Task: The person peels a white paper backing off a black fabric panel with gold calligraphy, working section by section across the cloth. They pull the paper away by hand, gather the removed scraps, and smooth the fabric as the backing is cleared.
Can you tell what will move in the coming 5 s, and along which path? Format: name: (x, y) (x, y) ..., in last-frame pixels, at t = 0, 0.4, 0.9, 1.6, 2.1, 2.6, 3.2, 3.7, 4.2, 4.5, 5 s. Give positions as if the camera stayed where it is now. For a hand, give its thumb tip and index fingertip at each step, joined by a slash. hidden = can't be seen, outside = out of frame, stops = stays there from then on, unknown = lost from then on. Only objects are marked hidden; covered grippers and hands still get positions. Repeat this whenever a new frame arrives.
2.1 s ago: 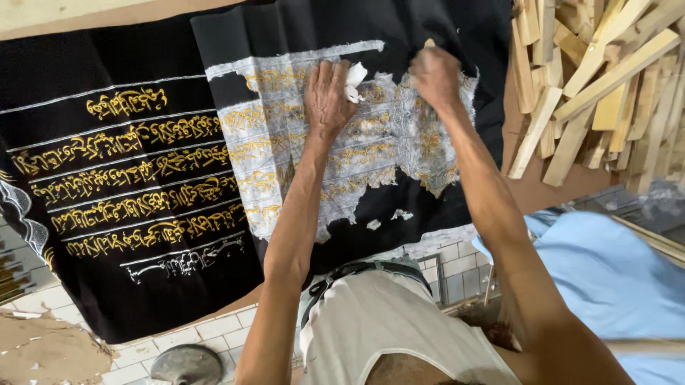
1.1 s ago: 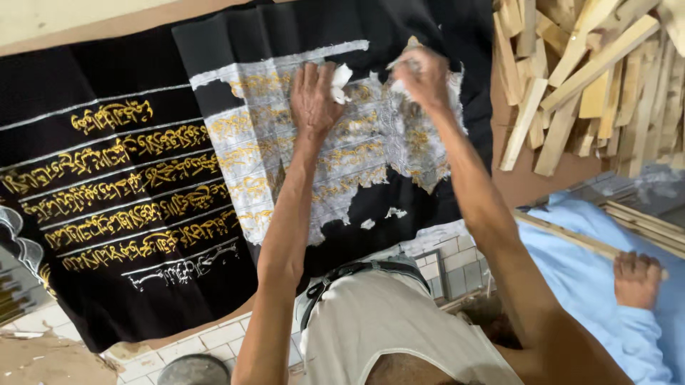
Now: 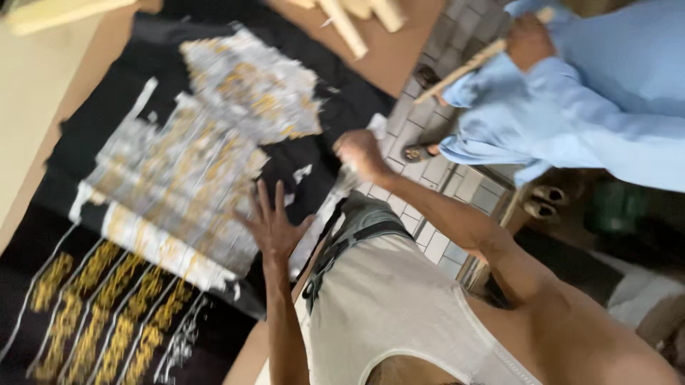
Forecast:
black fabric panel with gold calligraphy: (203, 160) (203, 160) (203, 160) (203, 160) (232, 140) (214, 162) (211, 168) (97, 291) (105, 327) stops
black fabric panel with gold calligraphy: hidden hidden hidden hidden hidden hidden hidden (257, 137) (257, 137) (247, 150) (247, 132)
left hand: (316, 215)/(278, 181) (318, 210)/(296, 185) (327, 192)/(313, 181) (329, 178)/(316, 168) (299, 147)/(291, 146) (280, 179)/(277, 176) (273, 164)/(268, 158) outside (101, 336)/(58, 348) (232, 143)/(195, 124) (200, 178)/(158, 184)
right hand: (340, 148)/(345, 153) (415, 96)/(440, 83) (389, 99)/(387, 84) (363, 95)/(372, 81) (355, 63)/(352, 61) (379, 95)/(384, 78) (336, 115)/(333, 103) (308, 149)/(302, 139) (275, 214)/(248, 200) (282, 225)/(252, 218) (122, 203)/(87, 203)

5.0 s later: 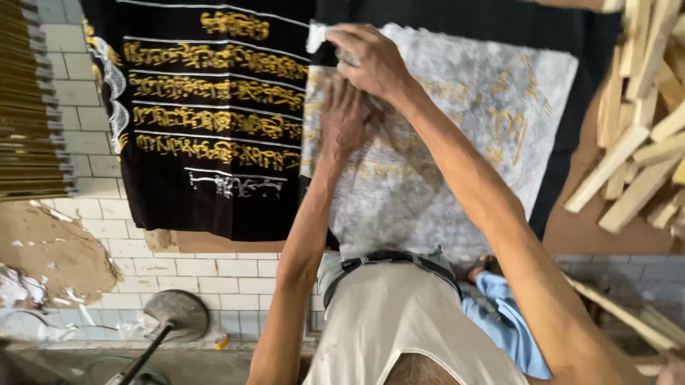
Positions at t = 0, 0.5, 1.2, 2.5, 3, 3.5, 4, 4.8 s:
crumpled white paper scraps: hidden hidden hidden (588, 119) (498, 78) (524, 79) (531, 117) (531, 111)
left hand: (380, 113)/(357, 77) (389, 116)/(369, 79) (466, 123)/(483, 57) (458, 102)/(471, 57) (479, 102)/(488, 53) (488, 119)/(509, 52) (490, 120)/(515, 47) (523, 94)/(550, 70)
right hand: (338, 63)/(328, 34) outside (516, 93)/(535, 69) (591, 108)/(587, 109) (498, 83)/(497, 73) (520, 81)/(531, 70) (533, 129)/(526, 120) (529, 130)/(535, 126)

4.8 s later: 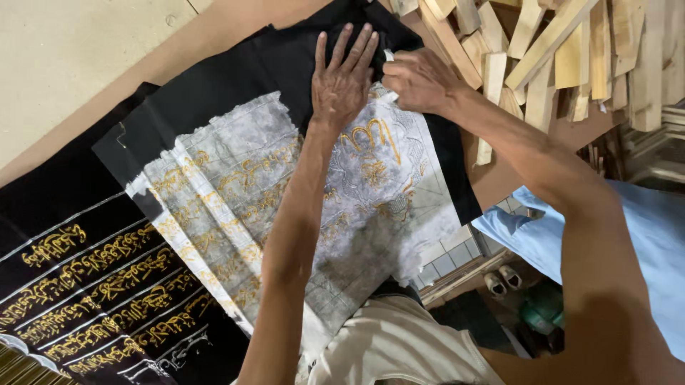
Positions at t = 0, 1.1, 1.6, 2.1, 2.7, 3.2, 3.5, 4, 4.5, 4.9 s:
crumpled white paper scraps: (390, 77) (397, 57) (415, 96) (397, 105) (398, 104) (420, 178) (408, 125) (440, 178) (428, 182) (435, 170)
right hand: (401, 94)/(402, 90) (392, 54)/(386, 51) (405, 115)/(406, 86) (411, 116)/(404, 107) (406, 109)/(404, 95) (417, 180)/(423, 170) (405, 133)/(411, 118) (423, 181)/(432, 169) (421, 191)/(425, 177) (430, 178)/(439, 162)

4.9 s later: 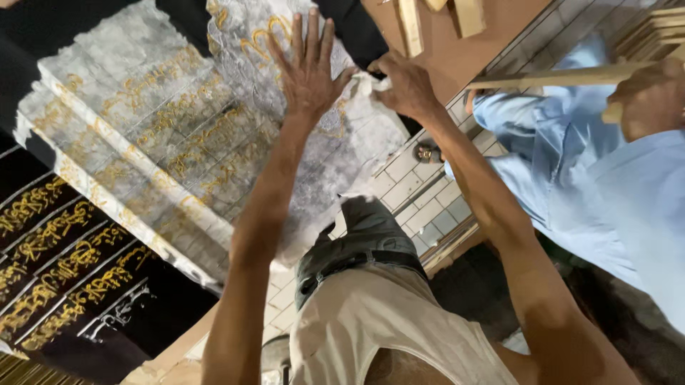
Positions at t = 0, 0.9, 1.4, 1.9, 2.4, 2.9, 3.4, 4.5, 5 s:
crumpled white paper scraps: (375, 82) (390, 119) (383, 144) (339, 215) (456, 108) (337, 103) (342, 109) (283, 141) (255, 193)
left hand: (358, 62)/(329, 9) (380, 98)/(338, 39) (376, 94)/(344, 40) (375, 100)/(341, 41) (334, 136)/(320, 103) (311, 166)/(305, 158) (278, 175)/(269, 177) (253, 242)/(227, 224) (234, 223)/(217, 221)
right hand: (372, 93)/(376, 71) (388, 124)/(392, 110) (390, 139)/(381, 139) (329, 210)/(328, 188) (451, 98)/(442, 87) (334, 97)/(338, 95) (336, 103)/(337, 94) (286, 164)/(282, 152) (268, 232)/(238, 208)

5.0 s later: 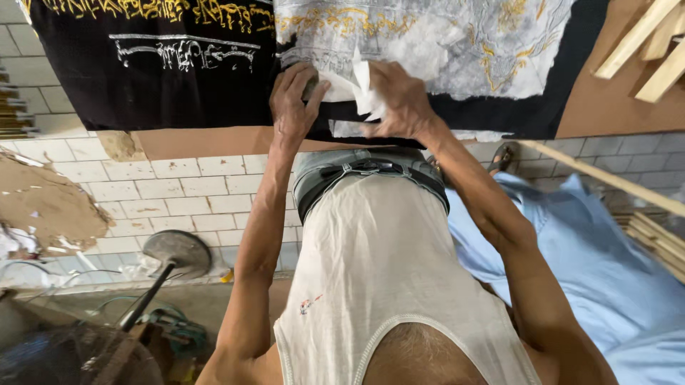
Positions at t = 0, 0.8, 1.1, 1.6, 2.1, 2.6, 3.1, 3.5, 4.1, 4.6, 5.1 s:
crumpled white paper scraps: (385, 75) (421, 79) (412, 84) (446, 89) (374, 104) (503, 93) (416, 116) (381, 43) (381, 50) (387, 54) (400, 43)
left hand: (323, 87)/(313, 71) (332, 113)/(300, 74) (321, 113)/(315, 94) (302, 98)/(286, 78) (323, 98)/(296, 73) (357, 123)/(335, 63) (409, 104)/(413, 93) (386, 60)/(388, 39) (414, 113)/(427, 54) (417, 114)/(433, 54) (420, 109)/(437, 51)
right hand: (354, 117)/(363, 73) (388, 52)/(403, 52) (360, 104)/(370, 84) (437, 55)/(430, 40) (347, 84)/(347, 81) (541, 46)/(540, 44) (428, 113)/(439, 97) (370, 71)/(391, 34) (424, 102)/(439, 89) (436, 109)/(451, 109) (502, 71)/(509, 80)

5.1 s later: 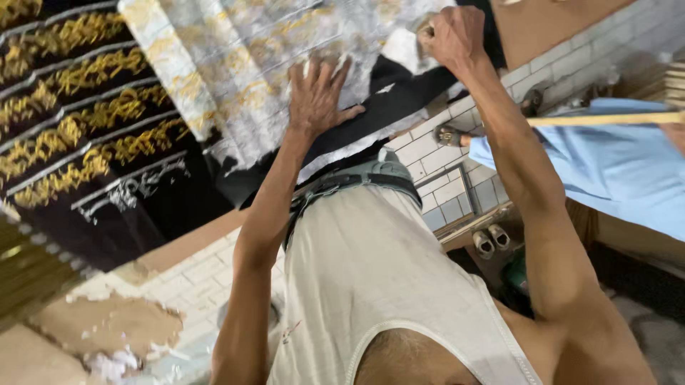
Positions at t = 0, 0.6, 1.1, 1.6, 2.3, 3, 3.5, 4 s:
crumpled white paper scraps: (312, 66) (307, 71) (322, 72) (311, 83) (258, 101) (260, 70) (278, 91) (297, 85)
torn white paper piece: hidden hidden hidden hidden (363, 83) (357, 171) (385, 67) outside
left hand: (363, 110)/(347, 56) (361, 109)/(349, 53) (342, 74)/(335, 63) (358, 71)/(346, 61) (290, 66)/(301, 48) (306, 52)/(317, 34) (335, 82)/(334, 56) (341, 89)/(331, 56)
right hand: (422, 34)/(433, 38) (435, 32)/(441, 37) (448, 45)/(449, 42) (381, 47)/(383, 42) (351, 63)/(360, 68) (349, 162)/(349, 157) (387, 46)/(387, 41) outside

